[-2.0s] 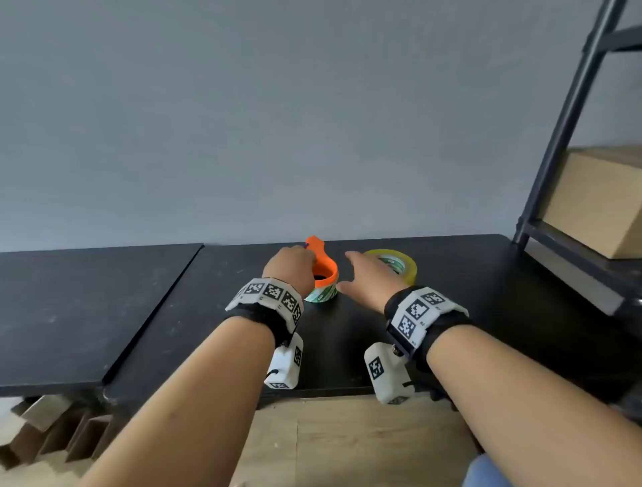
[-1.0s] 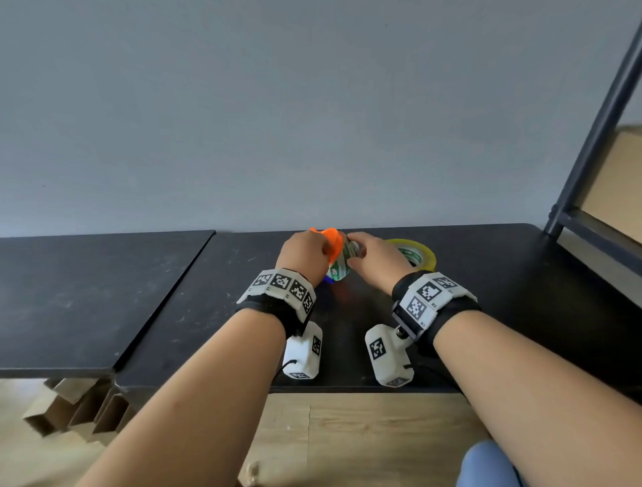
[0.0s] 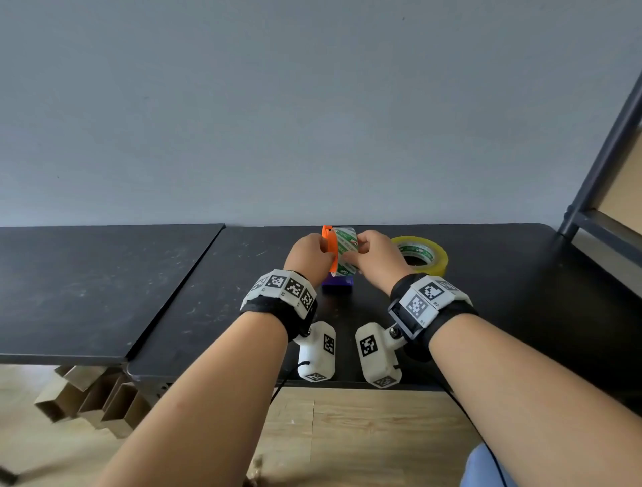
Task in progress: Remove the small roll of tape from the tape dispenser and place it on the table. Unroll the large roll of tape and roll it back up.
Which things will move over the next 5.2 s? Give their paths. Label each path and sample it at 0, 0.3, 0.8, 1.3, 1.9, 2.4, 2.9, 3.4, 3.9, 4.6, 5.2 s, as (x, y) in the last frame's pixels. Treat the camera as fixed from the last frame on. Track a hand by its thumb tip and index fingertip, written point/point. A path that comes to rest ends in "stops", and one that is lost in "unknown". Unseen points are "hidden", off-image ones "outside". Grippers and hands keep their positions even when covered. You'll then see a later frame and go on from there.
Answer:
orange and blue tape dispenser: (330, 251) (323, 239) (321, 249) (312, 253) stops
small green and white tape roll: (346, 251) (358, 251) (355, 253) (418, 225) (473, 272) (486, 270) stops
large yellow tape roll: (420, 256) (420, 256) (420, 256) (420, 256) (420, 256) (413, 262) (415, 264) (399, 258) (388, 258) (387, 255) (391, 254)
left hand: (330, 252)/(330, 252) (314, 243)/(317, 237) (316, 263)/(324, 251) (368, 246)/(373, 238) (395, 252)/(402, 249) (369, 255)/(374, 253) (361, 262)/(372, 257) (375, 234)/(381, 262) (380, 232)/(381, 247) (380, 242)/(376, 239) (379, 232)/(375, 232)
right hand: (343, 251)/(350, 241) (358, 249)/(366, 234) (360, 257)/(363, 241) (432, 238)/(421, 220) (484, 256)/(481, 265) (416, 265)/(413, 250) (406, 278)/(404, 271) (391, 249)/(395, 253) (394, 240)/(389, 247) (395, 245)/(386, 250) (400, 257)/(391, 262)

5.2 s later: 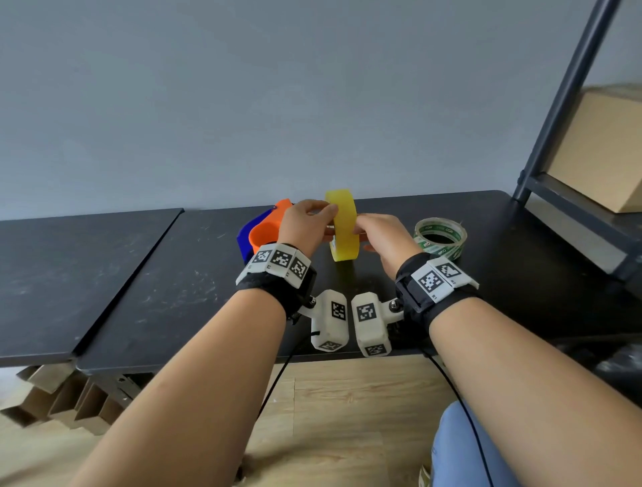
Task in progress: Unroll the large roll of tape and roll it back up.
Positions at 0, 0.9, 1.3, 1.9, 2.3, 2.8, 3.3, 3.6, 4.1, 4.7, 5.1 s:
left hand: (333, 204)/(331, 205) (342, 210)/(333, 194) (350, 224)/(337, 193) (349, 213)/(328, 191) (344, 210)/(326, 192) (349, 219)/(332, 187) (348, 212)/(327, 188) (348, 211)/(326, 188) (346, 208)/(323, 187) (344, 211)/(334, 189) (343, 208)/(333, 188)
right hand: (355, 229)/(348, 234) (359, 234)/(347, 220) (358, 220)/(352, 225) (357, 222)/(355, 226) (357, 233)/(348, 225) (360, 220)/(355, 225) (366, 235)/(351, 223) (360, 219)/(357, 227) (366, 240)/(350, 223) (358, 218)/(357, 222) (367, 234)/(351, 222)

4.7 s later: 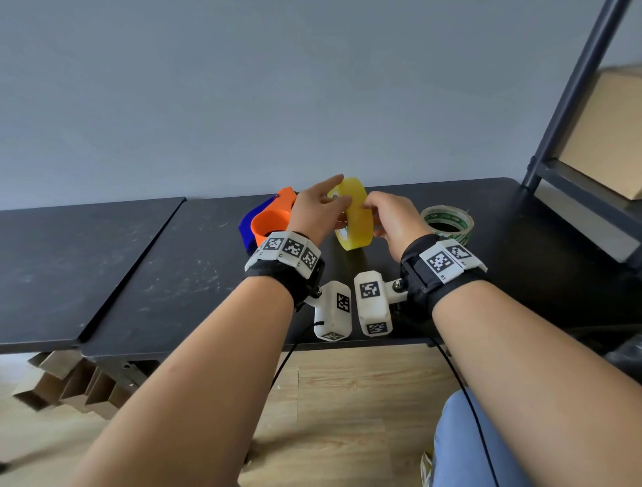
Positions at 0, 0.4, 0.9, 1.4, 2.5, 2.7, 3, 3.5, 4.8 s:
right hand: (362, 205)/(361, 210) (371, 221)/(355, 209) (373, 225)/(353, 203) (368, 214)/(353, 207) (359, 211)/(356, 211) (363, 223)/(356, 212) (361, 218)/(354, 214) (366, 204)/(362, 212) (365, 214)/(361, 208)

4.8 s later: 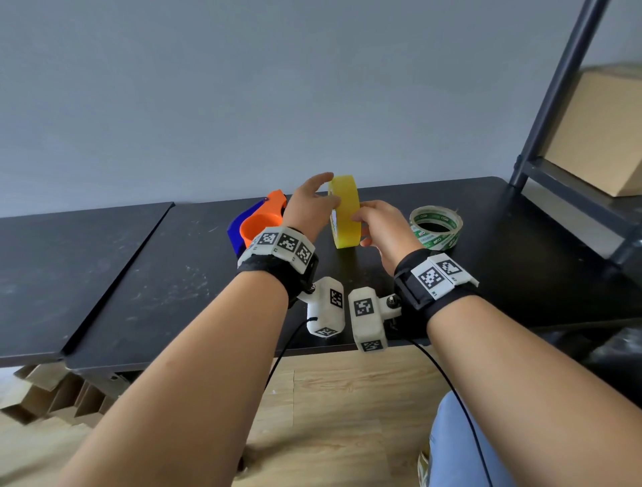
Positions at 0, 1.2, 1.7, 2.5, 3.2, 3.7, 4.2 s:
left hand: (338, 200)/(334, 174) (337, 194)/(335, 172) (341, 194)/(334, 171) (343, 190)/(334, 168) (341, 188)/(330, 168) (310, 194)/(331, 182) (331, 194)/(336, 196)
right hand: (354, 216)/(350, 210) (355, 224)/(355, 220) (356, 234)/(342, 209) (350, 221)/(355, 214) (363, 236)/(345, 223) (346, 222)/(343, 204) (336, 218)/(340, 205)

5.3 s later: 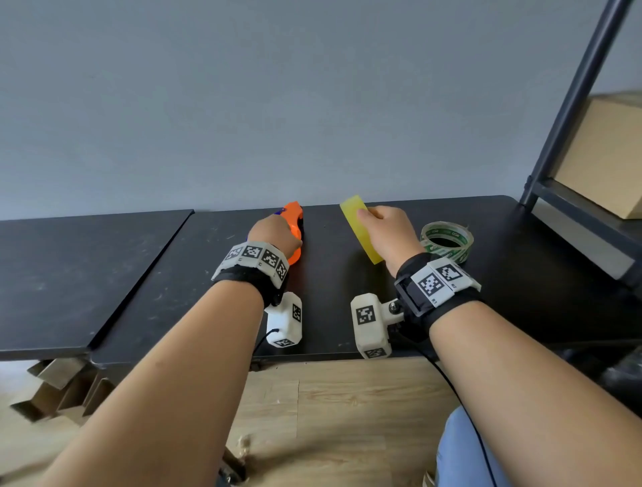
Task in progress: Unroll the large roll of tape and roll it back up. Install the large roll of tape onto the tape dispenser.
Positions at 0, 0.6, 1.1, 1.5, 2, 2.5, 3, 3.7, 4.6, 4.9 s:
orange and blue tape dispenser: (292, 229) (308, 223) (327, 239) (315, 249) (323, 249) (313, 249) (313, 249) (313, 249) (313, 249) (311, 242)
large yellow tape roll: (362, 229) (361, 228) (371, 224) (365, 225) (363, 222) (358, 205) (312, 205) (306, 232) (312, 256) (313, 256)
left hand: (289, 240)/(288, 239) (299, 214)/(306, 218) (302, 235)/(301, 240) (285, 230)/(291, 220) (311, 247)/(341, 235) (322, 215)/(315, 196) (291, 197)/(287, 208) (286, 225)/(276, 241) (289, 241)/(281, 265) (297, 245)/(283, 262)
right hand: (359, 208)/(362, 226) (358, 205)/(363, 229) (370, 205)/(383, 225) (364, 206)/(375, 226) (363, 204)/(376, 223) (376, 178)/(383, 197) (325, 177)/(341, 180) (325, 217)/(331, 221) (330, 239)/(337, 224) (326, 240)/(335, 243)

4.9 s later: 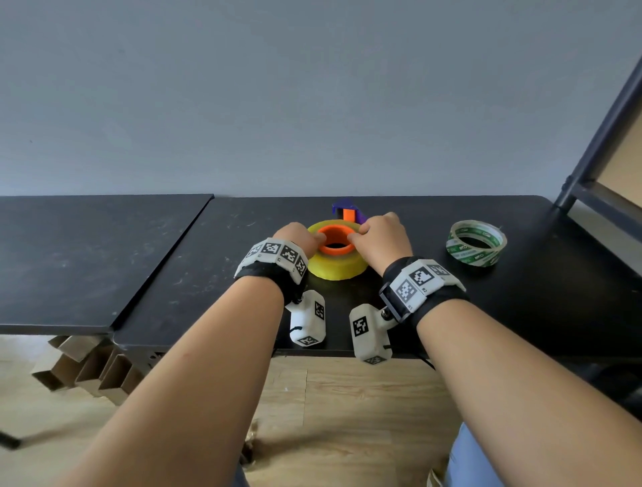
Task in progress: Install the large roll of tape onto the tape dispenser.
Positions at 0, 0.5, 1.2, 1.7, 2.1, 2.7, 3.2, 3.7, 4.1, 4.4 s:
orange and blue tape dispenser: (340, 235) (346, 226) (360, 222) (363, 212) (361, 212) (362, 214) (366, 208) (373, 211) stops
large yellow tape roll: (336, 249) (335, 235) (343, 222) (348, 214) (349, 217) (354, 217) (356, 216) (362, 214) stops
left hand: (320, 236)/(306, 253) (321, 218)/(307, 229) (336, 221)/(329, 184) (340, 226)/(336, 200) (343, 236)/(331, 203) (357, 228)/(339, 205) (362, 227)/(350, 202) (377, 228)/(350, 211) (362, 234)/(351, 206) (357, 235)/(346, 208)
right hand: (351, 233)/(359, 237) (350, 234)/(363, 250) (373, 235)/(363, 219) (381, 201)/(371, 199) (374, 194)/(371, 195) (379, 201)/(376, 214) (372, 202)/(385, 220) (377, 203)/(372, 209) (379, 201)/(370, 210) (388, 197)/(392, 209)

